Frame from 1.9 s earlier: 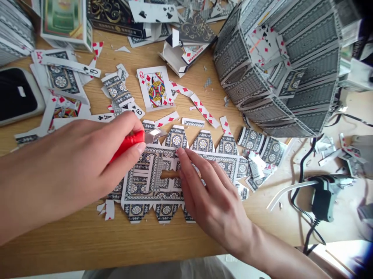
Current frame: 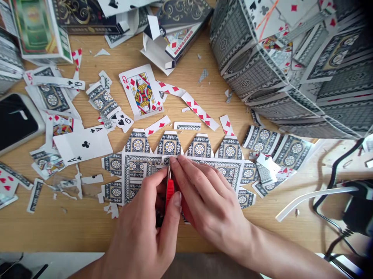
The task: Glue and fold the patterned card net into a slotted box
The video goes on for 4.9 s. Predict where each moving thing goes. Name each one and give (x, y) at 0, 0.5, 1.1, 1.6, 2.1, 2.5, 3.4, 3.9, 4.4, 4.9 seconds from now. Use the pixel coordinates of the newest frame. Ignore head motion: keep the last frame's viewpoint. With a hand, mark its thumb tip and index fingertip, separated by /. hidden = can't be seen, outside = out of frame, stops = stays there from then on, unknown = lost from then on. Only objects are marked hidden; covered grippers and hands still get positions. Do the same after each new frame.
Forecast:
red utility knife: (169, 194) (170, 191) (169, 191) (169, 191) (169, 194) (169, 194) (167, 199) (161, 217) (39, 210) (13, 257)
left hand: (172, 194)/(170, 172) (172, 194)/(172, 173) (171, 194)/(174, 174) (174, 190)/(178, 184) (174, 193)/(175, 189) (175, 194)/(176, 192) (171, 197)/(173, 194) (165, 217)/(158, 191) (60, 201)/(42, 183) (160, 161)/(156, 162)
right hand: (182, 187)/(173, 163) (181, 186)/(173, 162) (182, 185)/(174, 162) (181, 185)/(173, 162) (181, 186)/(173, 163) (180, 187)/(172, 163) (180, 187)/(172, 162) (186, 186)/(171, 163) (185, 181)/(169, 168) (180, 180)/(168, 173)

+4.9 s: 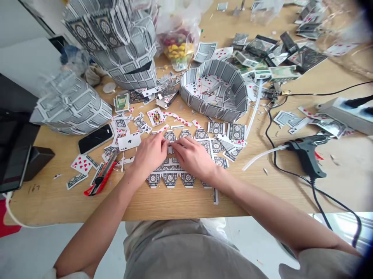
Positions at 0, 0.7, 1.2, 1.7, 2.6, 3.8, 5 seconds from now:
red utility knife: (103, 174) (103, 174) (103, 174) (105, 174) (112, 175) (143, 163) (153, 156)
left hand: (166, 141)/(164, 145) (167, 141)/(166, 146) (169, 140)/(167, 146) (156, 144)/(153, 145) (123, 167)/(126, 158) (155, 138)/(156, 136) (167, 141)/(165, 140)
right hand: (177, 150)/(171, 150) (176, 152)/(173, 152) (179, 147)/(174, 148) (175, 145)/(169, 141) (161, 145)/(155, 144) (166, 147)/(168, 142) (173, 145)/(171, 139)

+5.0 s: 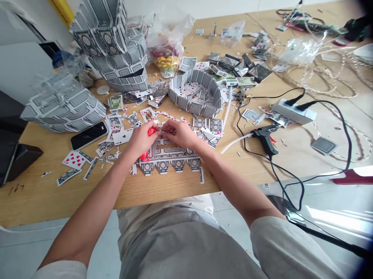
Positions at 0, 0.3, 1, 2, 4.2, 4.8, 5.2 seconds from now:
red utility knife: (147, 144) (135, 144) (131, 142) (147, 139) (151, 137) (150, 136) (146, 139)
left hand: (159, 133)/(158, 132) (144, 137)/(143, 129) (147, 146)/(151, 139) (154, 142)/(151, 139) (153, 140)/(149, 139) (154, 140)/(151, 136) (151, 140)/(147, 138)

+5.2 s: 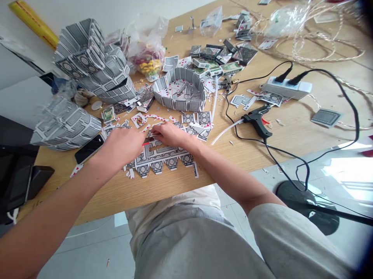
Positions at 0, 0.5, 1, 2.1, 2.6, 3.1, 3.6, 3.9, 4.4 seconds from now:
red utility knife: (136, 144) (105, 160) (108, 170) stops
black hot glue gun: (257, 120) (257, 120) (257, 120) (257, 120) (257, 120) (257, 121) (196, 128) (124, 154) (120, 142)
left hand: (140, 144)/(137, 143) (111, 159)/(106, 157) (153, 140)/(152, 136) (133, 136)/(135, 131) (145, 139)/(148, 139) (125, 131)/(130, 139) (168, 172)/(170, 158) (126, 151)/(137, 156) (127, 139)/(129, 150)
right hand: (159, 136)/(154, 136) (159, 136)/(152, 135) (157, 137)/(151, 135) (155, 139)/(154, 142) (155, 141)/(154, 142) (247, 132)/(259, 124) (192, 150)/(201, 138) (140, 170)/(135, 167) (155, 139)/(153, 138)

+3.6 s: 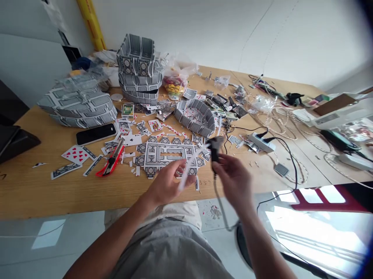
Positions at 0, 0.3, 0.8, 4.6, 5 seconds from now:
black hot glue gun: (214, 148) (148, 149) (141, 137) (148, 144) (141, 138)
left hand: (193, 175)/(190, 165) (157, 147)/(160, 155) (151, 137)/(146, 147) (156, 146)/(150, 156) (149, 138)/(148, 145)
right hand: (213, 164)/(218, 157) (163, 168)/(160, 164) (168, 146)/(165, 144) (171, 144)/(168, 144) (171, 144)/(168, 146)

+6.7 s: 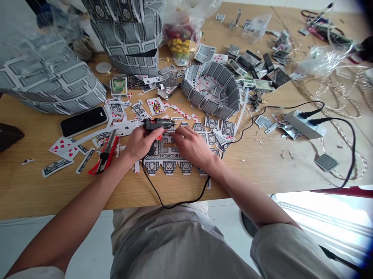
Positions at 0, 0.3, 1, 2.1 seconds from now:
right hand: (177, 139)/(170, 137) (177, 143)/(172, 140) (177, 143)/(170, 137) (169, 142)/(169, 137)

